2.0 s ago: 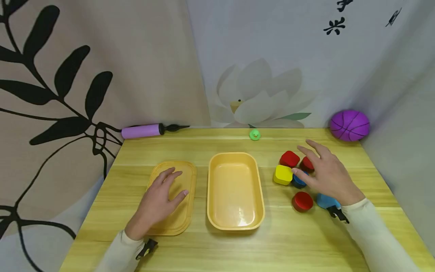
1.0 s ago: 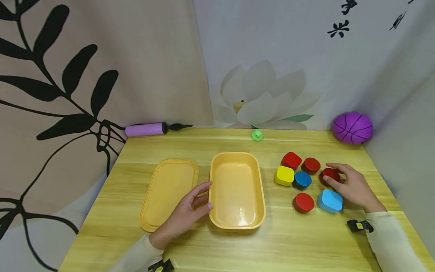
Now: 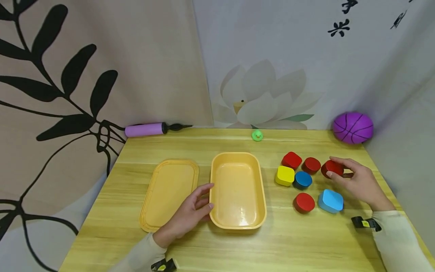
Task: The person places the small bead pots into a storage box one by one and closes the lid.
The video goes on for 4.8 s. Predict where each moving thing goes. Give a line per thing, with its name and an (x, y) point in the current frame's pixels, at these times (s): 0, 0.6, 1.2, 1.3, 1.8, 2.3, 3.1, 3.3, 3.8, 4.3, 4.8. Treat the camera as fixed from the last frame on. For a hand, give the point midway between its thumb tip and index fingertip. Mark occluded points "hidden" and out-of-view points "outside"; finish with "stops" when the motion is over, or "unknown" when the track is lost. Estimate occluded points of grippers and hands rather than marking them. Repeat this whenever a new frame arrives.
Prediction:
red round bead pot: (332, 169) (300, 169) (253, 182) (246, 185) (227, 201) (223, 212) stops
right hand: (324, 166) (292, 167) (244, 182) (238, 185) (218, 202) (214, 212) (223, 199) (234, 193) (271, 181) (304, 177) (318, 188)

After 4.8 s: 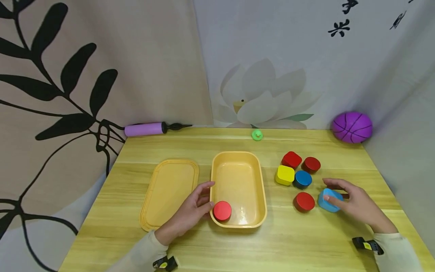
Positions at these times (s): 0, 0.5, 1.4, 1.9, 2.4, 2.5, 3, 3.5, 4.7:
light blue square bead pot: (330, 200) (330, 200) (328, 189) (305, 182) (274, 182) (268, 185) (246, 199) (241, 211) (241, 212)
right hand: (318, 188) (320, 196) (318, 185) (296, 179) (265, 181) (259, 183) (235, 198) (231, 212) (252, 182)

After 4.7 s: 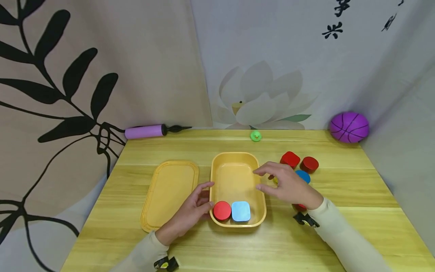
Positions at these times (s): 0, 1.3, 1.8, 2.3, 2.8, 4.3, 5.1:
red round bead pot: (309, 165) (309, 164) (309, 164) (311, 158) (286, 158) (223, 185) (222, 192)
right hand: (251, 181) (302, 161) (303, 162) (305, 154) (280, 156) (217, 186) (217, 191)

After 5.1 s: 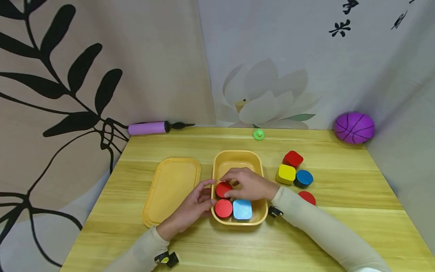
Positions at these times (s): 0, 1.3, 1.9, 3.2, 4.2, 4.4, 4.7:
blue round bead pot: (303, 178) (303, 178) (304, 179) (307, 167) (259, 170) (250, 174) (243, 183)
right hand: (219, 189) (286, 163) (297, 175) (303, 166) (254, 170) (245, 174) (236, 182)

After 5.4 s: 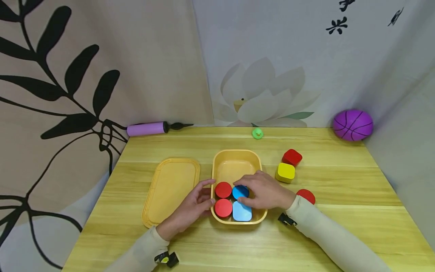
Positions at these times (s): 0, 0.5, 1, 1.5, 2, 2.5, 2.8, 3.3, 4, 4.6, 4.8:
red round bead pot: (306, 196) (306, 196) (306, 196) (306, 196) (306, 196) (300, 197) (300, 199) (301, 197) (287, 181) (268, 171) (260, 168)
right hand: (232, 193) (234, 187) (256, 175) (284, 175) (301, 186) (301, 200) (300, 200) (300, 196) (284, 178) (265, 169) (257, 167)

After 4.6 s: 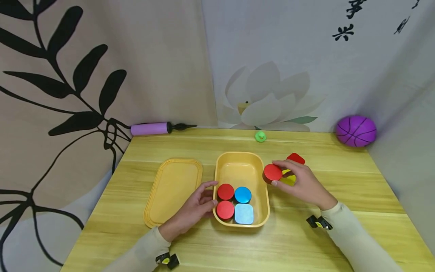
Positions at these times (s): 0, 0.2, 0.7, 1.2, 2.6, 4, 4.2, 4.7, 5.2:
red round bead pot: (273, 174) (264, 171) (245, 171) (231, 176) (226, 178) stops
right hand: (268, 172) (260, 170) (240, 171) (227, 176) (240, 169) (289, 174) (288, 177) (285, 179) (285, 175)

